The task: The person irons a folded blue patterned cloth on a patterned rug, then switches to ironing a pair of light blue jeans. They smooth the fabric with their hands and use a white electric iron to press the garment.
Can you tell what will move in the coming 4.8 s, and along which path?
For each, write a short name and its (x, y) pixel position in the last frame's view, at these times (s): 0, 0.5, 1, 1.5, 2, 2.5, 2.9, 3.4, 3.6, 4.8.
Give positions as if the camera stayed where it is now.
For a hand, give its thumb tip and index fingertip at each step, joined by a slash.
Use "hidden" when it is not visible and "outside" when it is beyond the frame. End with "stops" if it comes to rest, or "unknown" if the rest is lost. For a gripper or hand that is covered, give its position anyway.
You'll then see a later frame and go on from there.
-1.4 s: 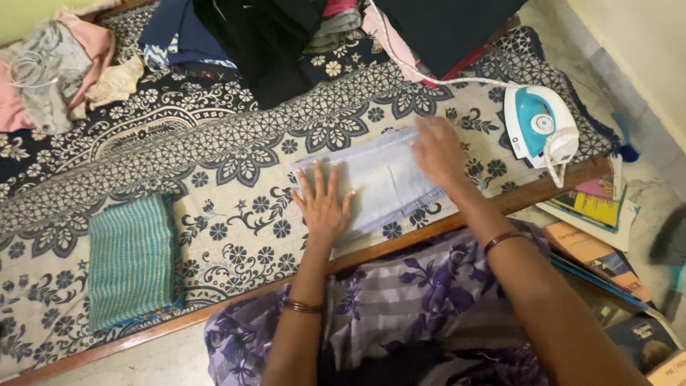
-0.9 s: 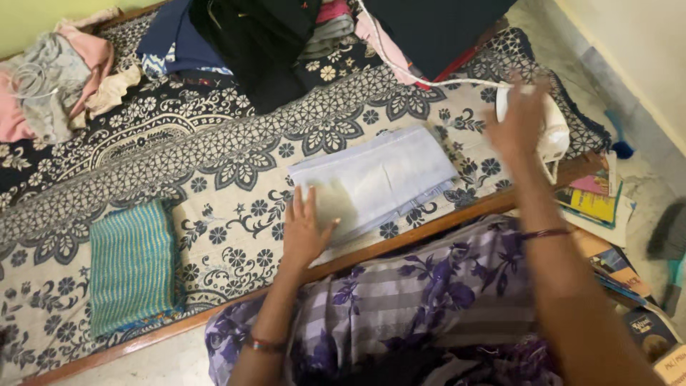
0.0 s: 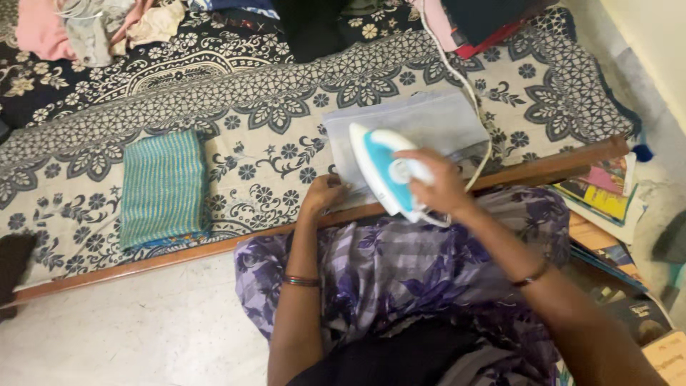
white and teal electric iron: (392, 172) (360, 173) (352, 154) (352, 147) (363, 155) (367, 154) (374, 153) (388, 149) (390, 141) (421, 140)
left hand: (349, 187)/(343, 186) (346, 195)/(328, 177) (346, 198)/(330, 159) (354, 197)/(330, 157) (349, 198)/(330, 159) (357, 157)/(348, 135) (354, 163)/(345, 140) stops
right hand: (415, 182)/(398, 158) (367, 188)/(350, 169) (360, 166)/(348, 152) (360, 158)/(353, 145) (367, 168)/(359, 155) (371, 169)/(364, 156) (378, 166)/(372, 154) (394, 161)/(388, 150) (397, 151)/(391, 140) (428, 155)/(422, 143)

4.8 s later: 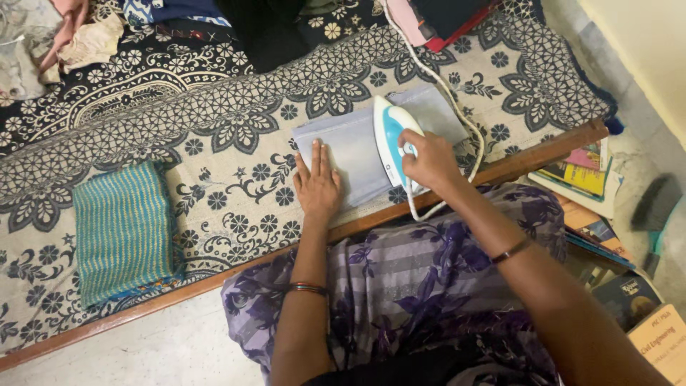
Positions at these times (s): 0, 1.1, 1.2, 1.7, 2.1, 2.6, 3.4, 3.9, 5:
white and teal electric iron: (401, 142) (430, 118) (430, 121) (461, 123) (463, 123) (472, 113) (500, 130) stops
folded light blue jeans: (367, 150) (367, 150) (367, 150) (367, 150) (367, 150) (367, 150) (402, 141) (505, 28) (411, 135)
left hand: (334, 172)/(322, 144) (335, 174)/(323, 146) (334, 174)/(323, 146) (334, 175)/(325, 147) (331, 168)/(326, 147) (327, 164)/(295, 150) (302, 131)/(300, 141) outside (379, 168)/(366, 125)
right hand: (411, 158)/(403, 146) (437, 123)/(431, 113) (438, 133)/(432, 122) (475, 130)/(462, 119) (478, 130)/(467, 118) (482, 118)/(475, 106) (502, 138)/(492, 122) (503, 140)/(492, 124) (506, 140)/(496, 124)

